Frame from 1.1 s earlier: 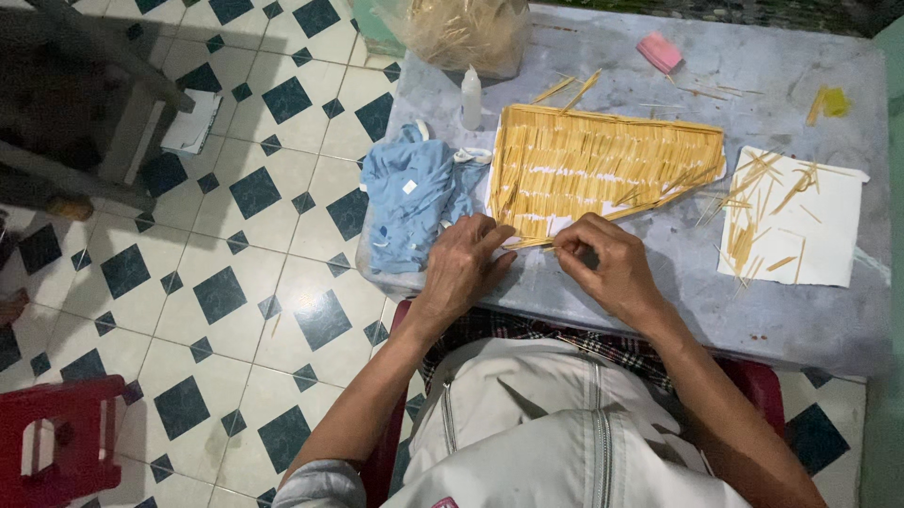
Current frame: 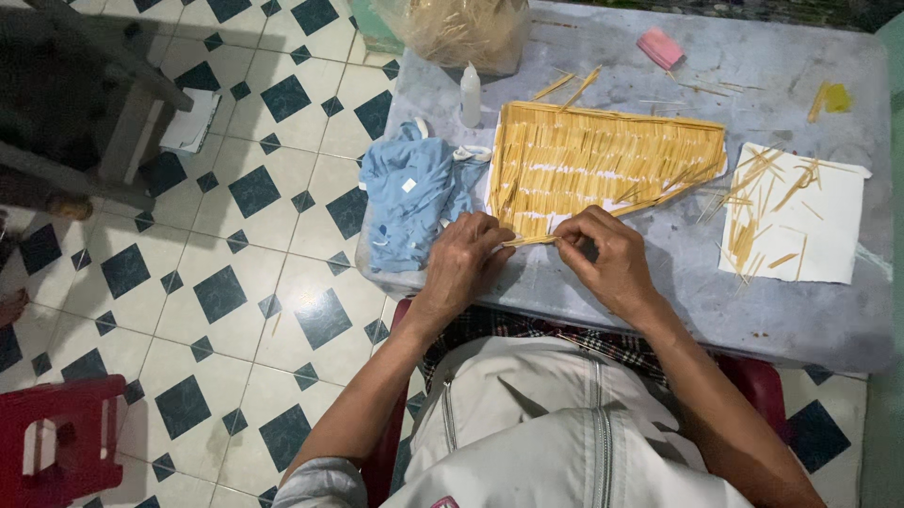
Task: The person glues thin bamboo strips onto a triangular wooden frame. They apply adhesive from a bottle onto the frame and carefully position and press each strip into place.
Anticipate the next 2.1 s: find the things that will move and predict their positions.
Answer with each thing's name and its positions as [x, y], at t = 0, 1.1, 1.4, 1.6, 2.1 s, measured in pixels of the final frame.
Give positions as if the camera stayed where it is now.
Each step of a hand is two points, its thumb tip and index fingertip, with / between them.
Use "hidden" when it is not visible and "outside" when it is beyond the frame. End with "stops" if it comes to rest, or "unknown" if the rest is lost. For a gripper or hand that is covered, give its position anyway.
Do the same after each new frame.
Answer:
left hand: [511, 246]/[509, 242] [486, 260]/[492, 252] stops

